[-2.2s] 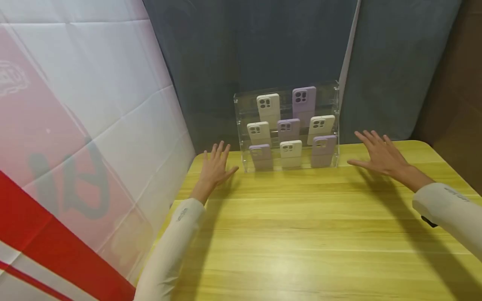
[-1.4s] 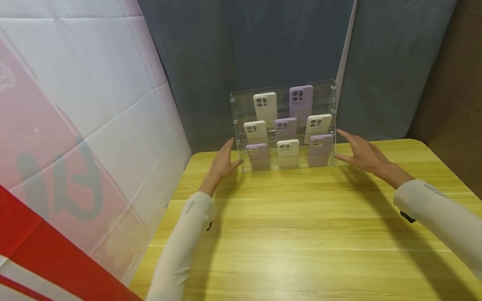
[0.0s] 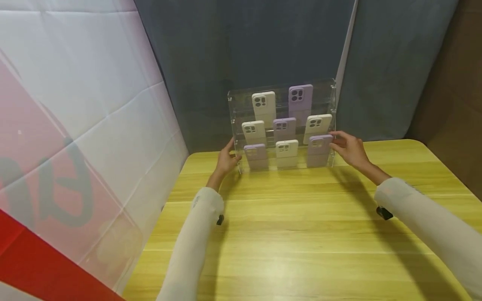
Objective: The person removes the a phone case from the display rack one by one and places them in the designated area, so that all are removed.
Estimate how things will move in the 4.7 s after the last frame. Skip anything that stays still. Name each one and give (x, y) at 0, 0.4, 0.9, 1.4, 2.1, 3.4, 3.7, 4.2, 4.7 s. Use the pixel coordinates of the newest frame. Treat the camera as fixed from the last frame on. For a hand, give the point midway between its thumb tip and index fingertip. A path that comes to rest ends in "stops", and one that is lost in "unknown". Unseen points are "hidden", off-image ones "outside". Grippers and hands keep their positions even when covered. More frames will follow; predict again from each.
purple phone case: (319, 150) (318, 151) (319, 146) (321, 141) (313, 148) (282, 174) (273, 176) (263, 180) (249, 188)
right hand: (318, 139) (317, 140) (319, 135) (321, 130) (314, 133) (280, 157) (271, 158) (261, 162) (248, 170)

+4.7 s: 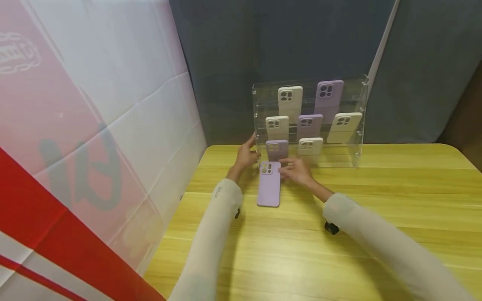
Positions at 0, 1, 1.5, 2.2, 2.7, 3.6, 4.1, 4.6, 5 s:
purple phone case: (269, 184) (253, 190) (250, 190) stops
right hand: (268, 166) (253, 173) (250, 174) (247, 175) (248, 174) (272, 171) (285, 170) (293, 167) (303, 164)

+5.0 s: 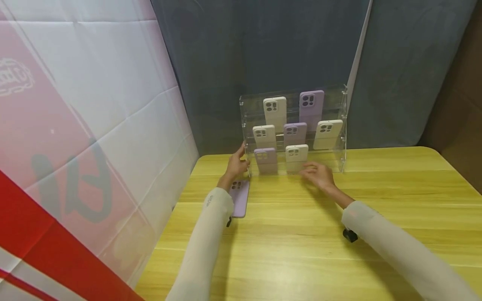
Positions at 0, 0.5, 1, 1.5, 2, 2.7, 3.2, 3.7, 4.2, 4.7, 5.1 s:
white phone case: (297, 159) (297, 159) (297, 159) (296, 158) (296, 153) (293, 148) (289, 157) (280, 173) (274, 182) (265, 189) (263, 194)
right hand: (291, 170) (299, 160) (296, 150) (294, 150) (295, 145) (292, 141) (289, 144) (279, 157) (272, 165) (265, 174) (263, 178)

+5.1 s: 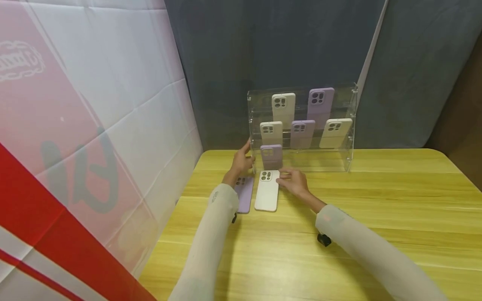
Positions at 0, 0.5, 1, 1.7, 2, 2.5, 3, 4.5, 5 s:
purple phone case: (272, 157) (272, 157) (272, 157) (272, 157) (272, 157) (272, 157) (272, 157) (276, 149) (278, 149)
right hand: (268, 175) (262, 179) (260, 181) (263, 179) (266, 175) (272, 164) (273, 153) (274, 139) (277, 138)

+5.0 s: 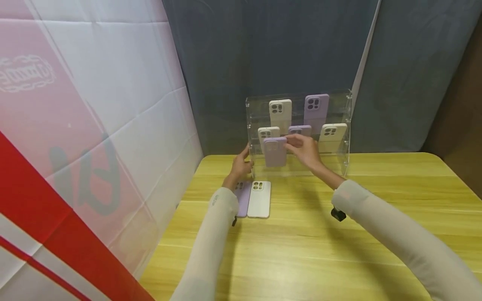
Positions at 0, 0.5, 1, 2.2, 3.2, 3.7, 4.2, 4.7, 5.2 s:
purple phone case: (275, 152) (278, 165) (280, 175) (281, 192) (281, 199) stops
right hand: (274, 142) (277, 152) (279, 159) (280, 174) (279, 182) (279, 182) (281, 181) (290, 174) (302, 166)

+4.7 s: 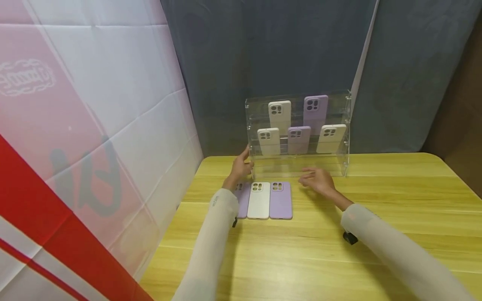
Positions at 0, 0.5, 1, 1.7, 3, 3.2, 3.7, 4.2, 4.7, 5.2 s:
white phone case: (331, 139) (331, 139) (331, 139) (331, 139) (331, 139) (331, 138) (330, 134) (329, 130) stops
right hand: (290, 175) (302, 167) (313, 158) (329, 147) (330, 132) (330, 132) (329, 127) stops

